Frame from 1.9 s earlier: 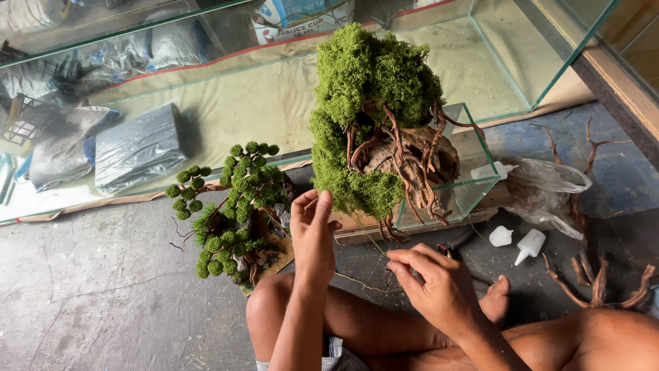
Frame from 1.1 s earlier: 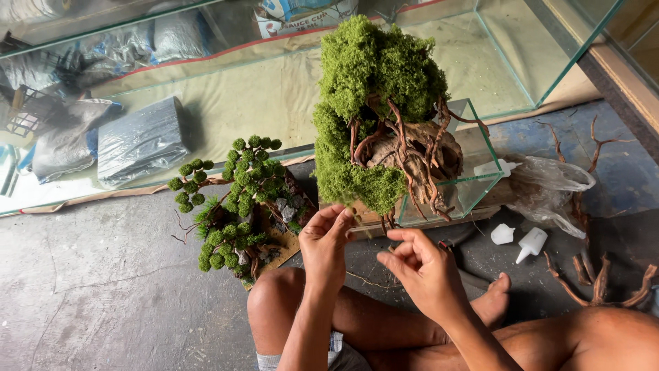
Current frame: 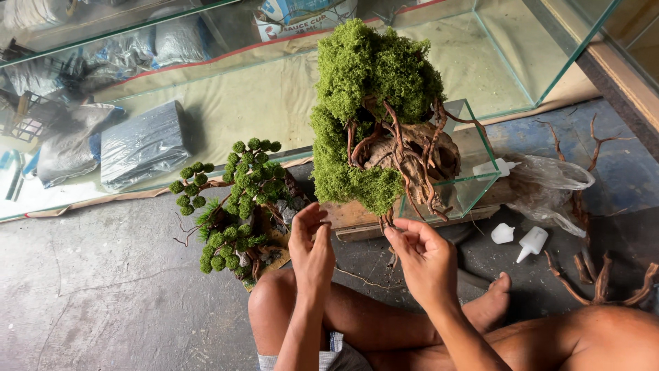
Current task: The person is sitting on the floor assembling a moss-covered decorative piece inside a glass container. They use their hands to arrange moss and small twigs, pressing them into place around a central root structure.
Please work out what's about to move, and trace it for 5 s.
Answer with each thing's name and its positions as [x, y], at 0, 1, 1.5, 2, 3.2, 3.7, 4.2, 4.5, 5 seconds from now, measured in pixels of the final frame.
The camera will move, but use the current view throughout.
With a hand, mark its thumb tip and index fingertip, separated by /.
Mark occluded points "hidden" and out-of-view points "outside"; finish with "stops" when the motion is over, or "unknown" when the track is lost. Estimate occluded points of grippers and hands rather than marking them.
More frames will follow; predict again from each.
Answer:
left hand: [324, 226]/[318, 204] [362, 209]/[362, 211] [386, 199]/[371, 213] [377, 197]/[373, 204] [387, 221]/[375, 225] [377, 242]/[381, 248] [387, 252]/[387, 246] [385, 247]/[378, 239] [392, 244]/[388, 238]
right hand: [389, 234]/[393, 225] [386, 233]/[396, 225] [384, 210]/[380, 207] [402, 234]/[400, 236] [394, 257]/[402, 234] [411, 250]/[413, 247] [403, 267]/[411, 260] [408, 281]/[415, 272] [401, 241]/[401, 236]

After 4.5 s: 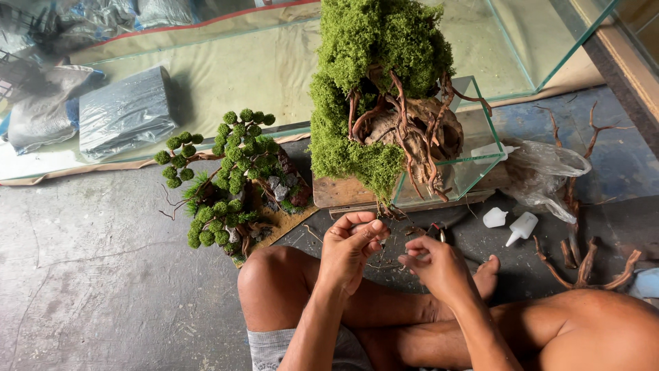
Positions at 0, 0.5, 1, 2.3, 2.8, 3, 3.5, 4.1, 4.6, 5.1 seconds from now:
left hand: [379, 224]/[372, 217] [387, 222]/[382, 217] [377, 204]/[372, 197] [378, 201]/[370, 197] [382, 202]/[372, 201] [357, 198]/[357, 188] [378, 198]/[374, 196] [362, 189]/[367, 199] [348, 192]/[351, 178] [347, 191]/[341, 179]
right hand: [399, 260]/[407, 251] [396, 219]/[396, 214] [386, 202]/[383, 198] [393, 225]/[386, 200] [411, 243]/[403, 228] [420, 244]/[410, 230] [430, 243]/[423, 233] [437, 243]/[428, 231] [503, 180]/[510, 156] [470, 167]/[481, 151]

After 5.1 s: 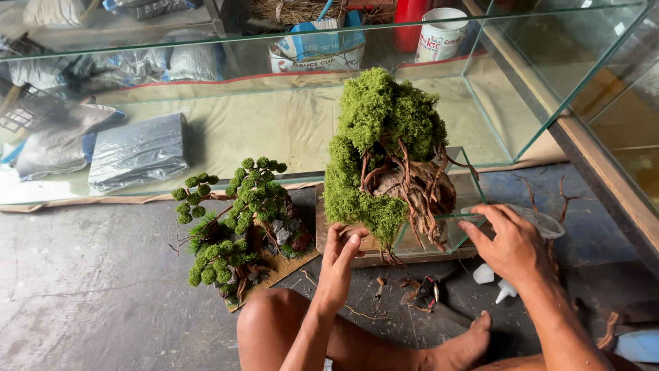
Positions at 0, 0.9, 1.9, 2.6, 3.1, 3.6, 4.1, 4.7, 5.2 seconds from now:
small glass tank with moss-covered driftwood tree: [406, 179] [399, 180] [399, 170] [403, 169] [407, 166] [409, 170] [403, 167] stops
left hand: [356, 238]/[350, 227] [346, 215]/[346, 230] [323, 238]/[323, 230] [451, 256]/[434, 218] [405, 236]/[405, 221] [366, 226]/[366, 212] [360, 225]/[363, 214] stops
right hand: [464, 224]/[474, 211] [445, 234]/[459, 228] [408, 232]/[421, 226] [475, 196]/[460, 186] [462, 211]/[455, 203] [452, 229]/[444, 219] [464, 175]/[461, 165] [451, 167]/[454, 161] [454, 160]/[450, 156]

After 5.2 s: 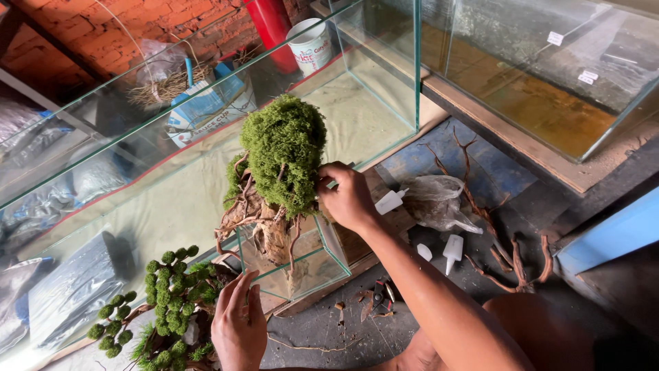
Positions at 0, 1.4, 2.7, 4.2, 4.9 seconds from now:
left hand: [256, 288]/[257, 273] [256, 290]/[259, 272] [285, 240]/[283, 240] [283, 256]/[288, 246] [277, 250]/[279, 242]
right hand: [316, 186]/[308, 185] [316, 239]/[318, 243] [330, 231]/[334, 214] [311, 240]/[296, 234] [334, 213]/[334, 202]

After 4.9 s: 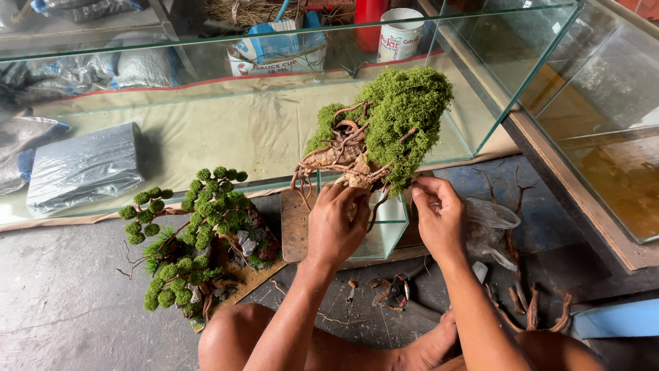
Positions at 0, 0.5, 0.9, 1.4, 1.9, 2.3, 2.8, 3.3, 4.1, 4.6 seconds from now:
left hand: [365, 201]/[368, 195] [382, 191]/[377, 191] [396, 184]/[384, 185] [382, 159]/[370, 152] [365, 182]/[360, 181] [352, 209]/[347, 208] [363, 195]/[361, 191] [323, 206]/[323, 194] [348, 235]/[335, 233] [396, 237]/[384, 238]
right hand: [416, 191]/[418, 181] [401, 188]/[411, 183] [391, 191]/[393, 195] [407, 204]/[410, 202] [405, 200]/[410, 197] [392, 195]/[396, 188] [394, 200]/[397, 194] [382, 186]/[370, 171] [410, 222]/[419, 213] [431, 187]/[427, 181]

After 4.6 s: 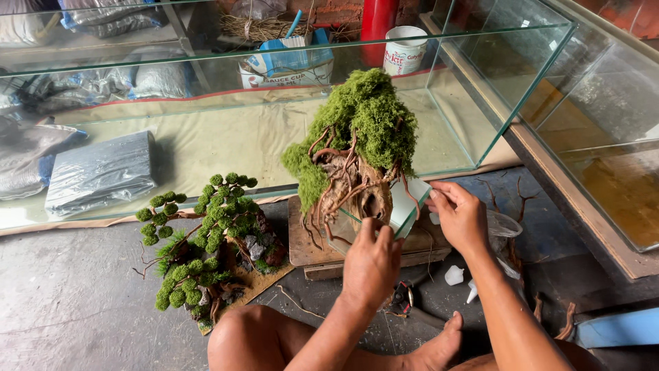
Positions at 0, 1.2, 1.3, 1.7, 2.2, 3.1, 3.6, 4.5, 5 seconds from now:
thin twig with trailing root: hidden hidden hidden hidden [436, 254] [464, 179] [401, 125] [394, 124] [392, 123]
left hand: [400, 241]/[388, 242] [375, 336]/[369, 336] [376, 336]/[369, 337] [372, 334]/[362, 342] [372, 337]/[362, 339] [371, 338]/[362, 341] [374, 341]/[362, 343] [380, 343]/[369, 340] [380, 343]/[370, 340]
right hand: [434, 194]/[430, 188] [406, 119]/[394, 105] [405, 124]/[393, 105] [434, 135]/[414, 112] [450, 247]/[449, 245] [462, 186]/[462, 184] [403, 125]/[400, 125] [382, 111]/[380, 109] [380, 111]/[378, 109]

